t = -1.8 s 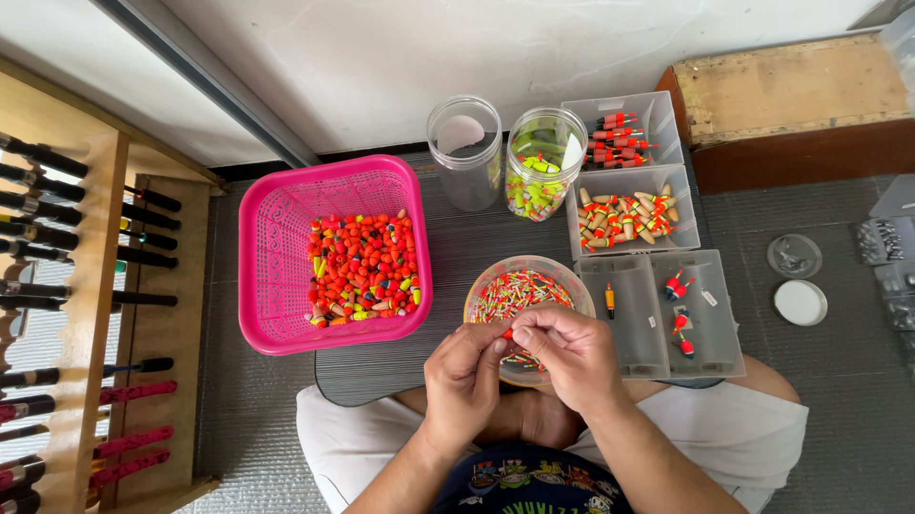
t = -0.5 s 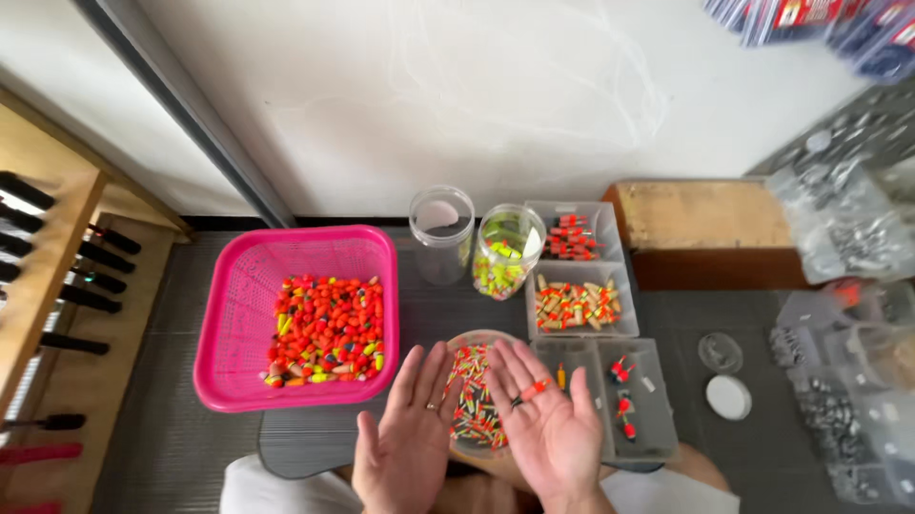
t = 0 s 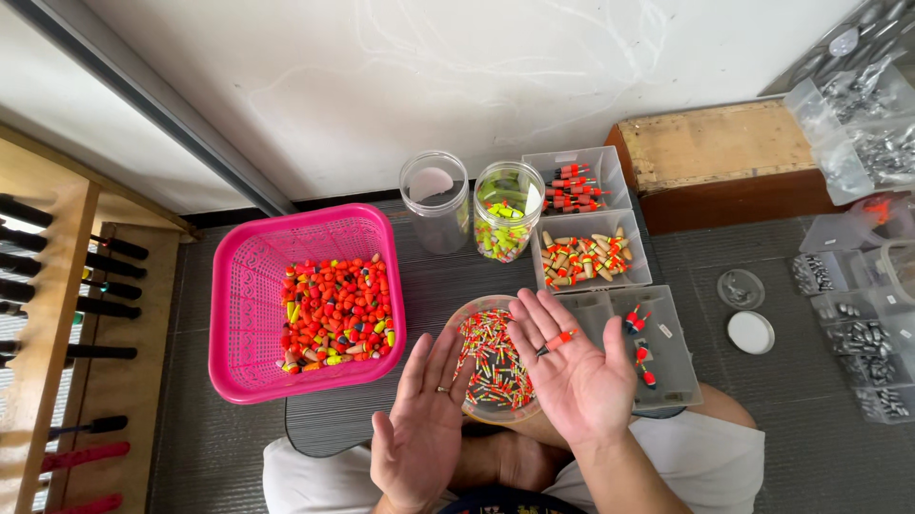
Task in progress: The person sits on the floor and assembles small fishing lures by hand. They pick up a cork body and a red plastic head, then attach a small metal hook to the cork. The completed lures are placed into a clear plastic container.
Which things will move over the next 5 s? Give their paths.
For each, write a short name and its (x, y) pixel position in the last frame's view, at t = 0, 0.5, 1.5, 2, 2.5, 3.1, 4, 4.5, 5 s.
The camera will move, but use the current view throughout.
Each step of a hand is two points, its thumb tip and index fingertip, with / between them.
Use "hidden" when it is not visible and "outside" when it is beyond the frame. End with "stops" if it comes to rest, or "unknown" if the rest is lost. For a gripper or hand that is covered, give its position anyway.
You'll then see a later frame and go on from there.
red and black fishing float: (558, 341) (606, 201) hidden hidden hidden hidden hidden hidden hidden
left hand: (377, 416)/(427, 338) (375, 460)/(413, 388) (398, 387)/(381, 374) (297, 300)/(303, 304) (307, 295)/(313, 303) (331, 294)/(329, 292) (478, 379)/(478, 360) (476, 381)/(480, 367) (475, 372)/(479, 359)
right hand: (617, 314)/(539, 295) (668, 186)/(596, 180) (489, 392)/(480, 352) (499, 383)/(478, 358) (486, 387)/(478, 362) (477, 392)/(484, 379) (505, 354)/(496, 346) (504, 372)/(498, 370) (507, 356)/(503, 361)

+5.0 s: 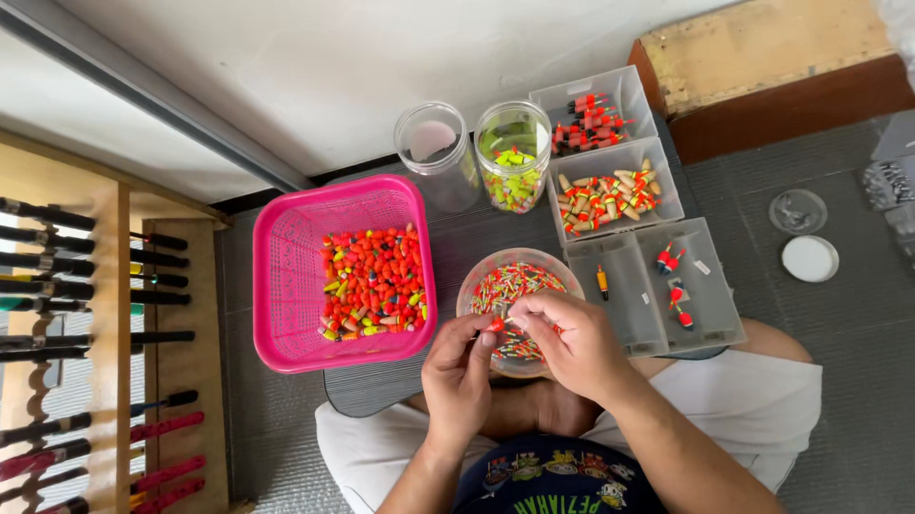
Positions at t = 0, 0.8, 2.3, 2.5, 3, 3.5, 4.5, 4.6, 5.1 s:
red and black fishing float: (495, 326) (504, 323) (509, 340) (510, 335) (490, 333) (497, 330) stops
left hand: (487, 333)/(491, 320) (494, 335)/(494, 321) (501, 342)/(511, 347) (505, 346)/(506, 337) (483, 340)/(494, 341) (490, 336)/(498, 330) stops
right hand: (517, 315)/(514, 320) (522, 314)/(519, 320) (525, 333)/(534, 352) (524, 323)/(539, 355) (535, 301)/(526, 292) (535, 336)/(540, 337) (524, 323)/(513, 308) (523, 324)/(516, 308) (514, 319)/(509, 323)

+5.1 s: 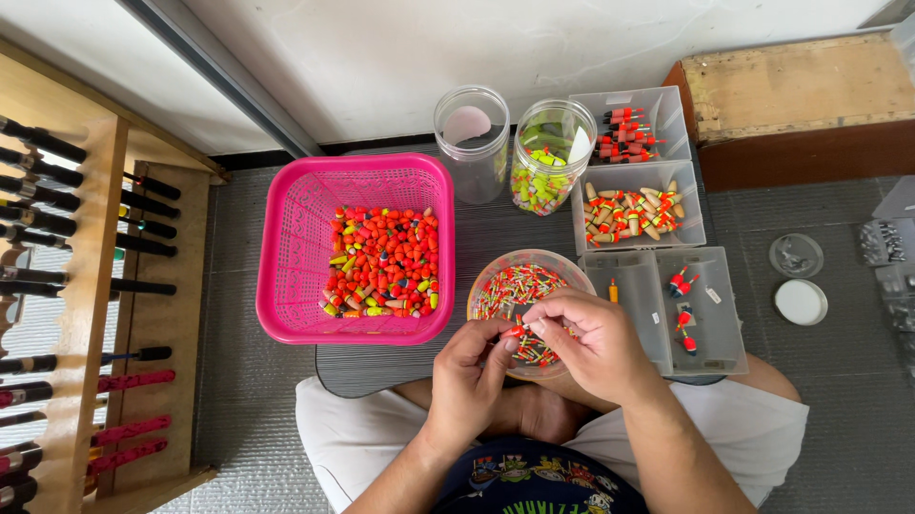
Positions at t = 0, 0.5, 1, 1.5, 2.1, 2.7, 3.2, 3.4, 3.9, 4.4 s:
red and black fishing float: (515, 333) (520, 329) (521, 336) (520, 335) (514, 328) (521, 336) (526, 323) (533, 318) (569, 290) hidden
thin striped float stem: (526, 326) (533, 322) hidden hidden hidden hidden (541, 319) (547, 311) (588, 288) hidden
left hand: (512, 340)/(515, 332) (515, 339)/(515, 329) (516, 343)/(515, 335) (514, 343)/(516, 334) (508, 338)/(510, 327) (514, 345)/(515, 335) (522, 329)/(526, 321) (531, 327)/(529, 309) (528, 362)/(506, 316) (429, 375)/(420, 345)
right hand: (536, 321)/(529, 324) (553, 311)/(532, 307) (544, 327)/(544, 345) (541, 331)/(536, 343) (551, 315)/(534, 305) (534, 325)/(554, 350) (570, 306)/(533, 312) (562, 318)/(537, 299) (577, 297)/(567, 285) (683, 129)/(689, 112)

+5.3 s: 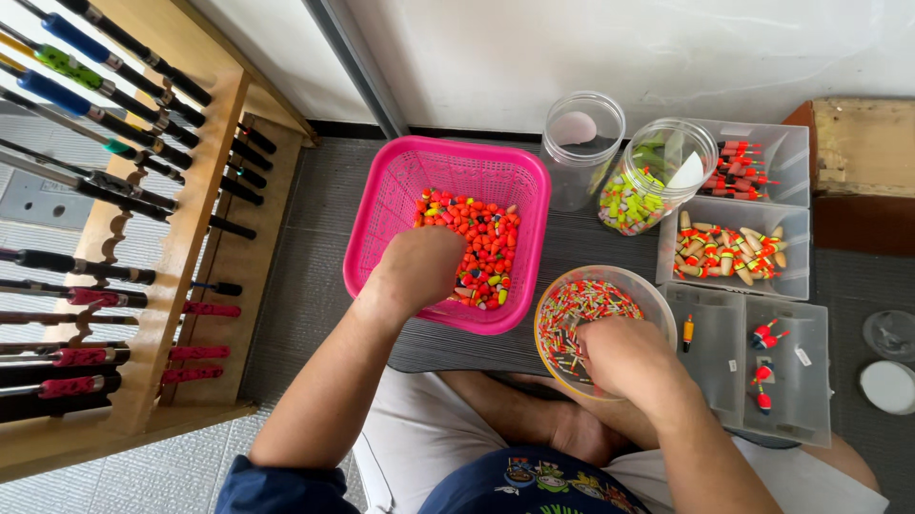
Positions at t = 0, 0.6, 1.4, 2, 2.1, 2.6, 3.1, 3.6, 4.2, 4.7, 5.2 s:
tan cork float with red top: hidden hidden (599, 348) (594, 358) (595, 364) (580, 355) (573, 350) (571, 351) (578, 354) (586, 360) (587, 359)
thin striped float stem: hidden hidden (618, 340) (610, 357) (609, 362) hidden hidden hidden hidden hidden hidden
thin striped float stem: hidden hidden hidden hidden hidden hidden hidden hidden hidden (615, 339) (598, 354)
left hand: (445, 275)/(451, 268) (458, 276)/(471, 272) (596, 360)/(602, 345) (593, 369)/(593, 356) (596, 372)/(594, 369) (580, 363)/(582, 358) (572, 360)/(582, 353) (569, 359)/(581, 354) (580, 364)/(589, 356) (589, 371)/(596, 359) (588, 370)/(595, 357)
right hand: (591, 363)/(593, 362) (595, 331)/(590, 326) (638, 339)/(626, 335) (626, 357)/(622, 352) (625, 362)/(620, 357) (640, 314)/(633, 300) (578, 355)/(580, 348) (591, 348)/(596, 355) (615, 338)/(597, 341) (619, 345)/(617, 326) (608, 350)/(603, 348)

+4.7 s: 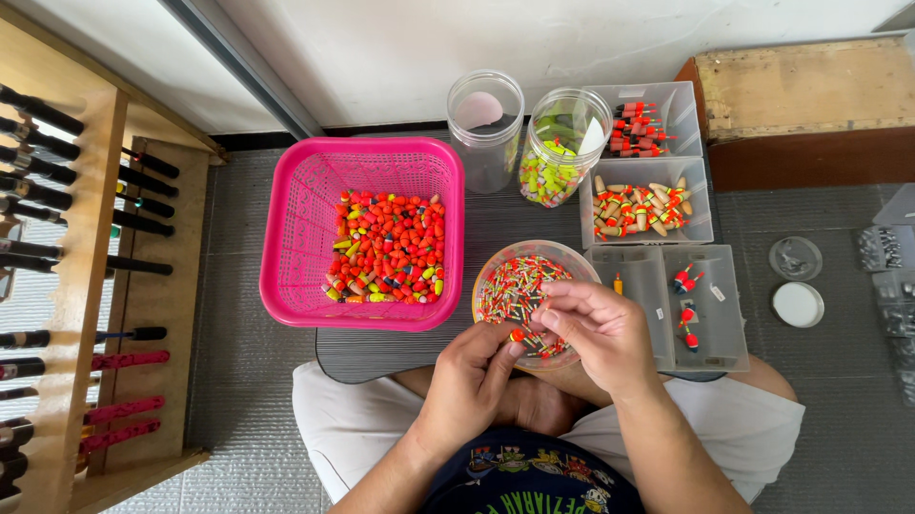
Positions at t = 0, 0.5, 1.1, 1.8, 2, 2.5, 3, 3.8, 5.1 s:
tan cork float with red top: (516, 336) (516, 334) (513, 329) (556, 320) (564, 303) (582, 296) (665, 249) hidden hidden
thin striped float stem: (542, 310) (528, 327) (545, 322) (568, 314) (581, 297) (603, 292) (691, 247) hidden hidden
left hand: (519, 347)/(526, 333) (518, 346)/(525, 331) (517, 339)/(519, 324) (562, 332)/(557, 309) (565, 347)/(547, 282) (402, 384)/(463, 288) (390, 413)/(431, 356) (414, 279)/(418, 279) (511, 349)/(521, 340)
right hand: (547, 315)/(543, 296) (536, 322)/(531, 320) (526, 326)/(521, 325) (605, 288)/(551, 270) (620, 272)/(554, 259) (671, 273)/(582, 241) (778, 247)/(689, 195) (537, 316)/(530, 307) (529, 291)/(519, 290)

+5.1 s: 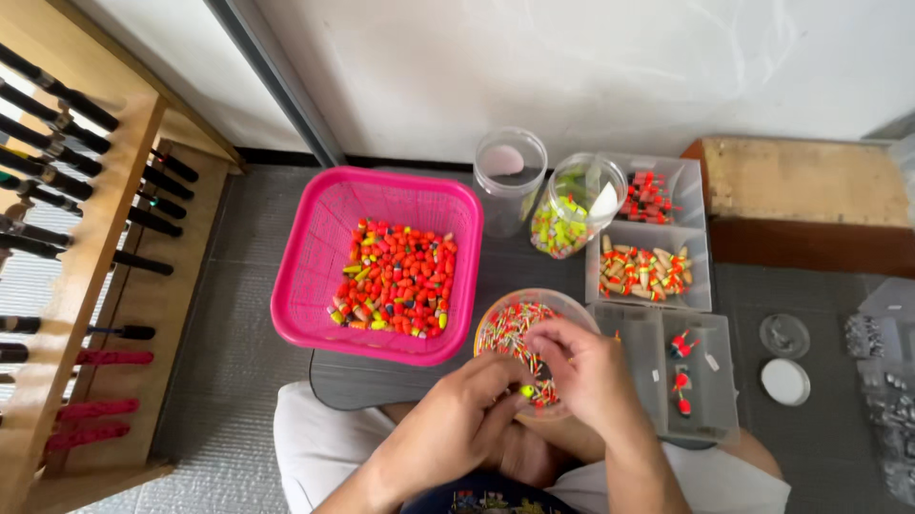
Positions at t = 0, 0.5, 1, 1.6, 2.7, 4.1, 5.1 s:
neon yellow fishing float: (526, 390) (523, 365) (524, 366) (530, 370) (563, 363) hidden hidden
thin striped float stem: hidden (542, 351) (536, 361) hidden (576, 353) hidden hidden
left hand: (523, 402)/(533, 394) (522, 375)/(527, 357) (524, 375)/(528, 360) (531, 380)/(538, 362) (482, 414)/(525, 327) (361, 319)/(368, 310) (444, 284)/(430, 276)
right hand: (538, 345)/(528, 343) (553, 353)/(548, 344) (545, 363)/(542, 358) (545, 366)/(539, 361) (629, 332)/(563, 312) (600, 331)/(587, 302) (522, 370)/(526, 372)

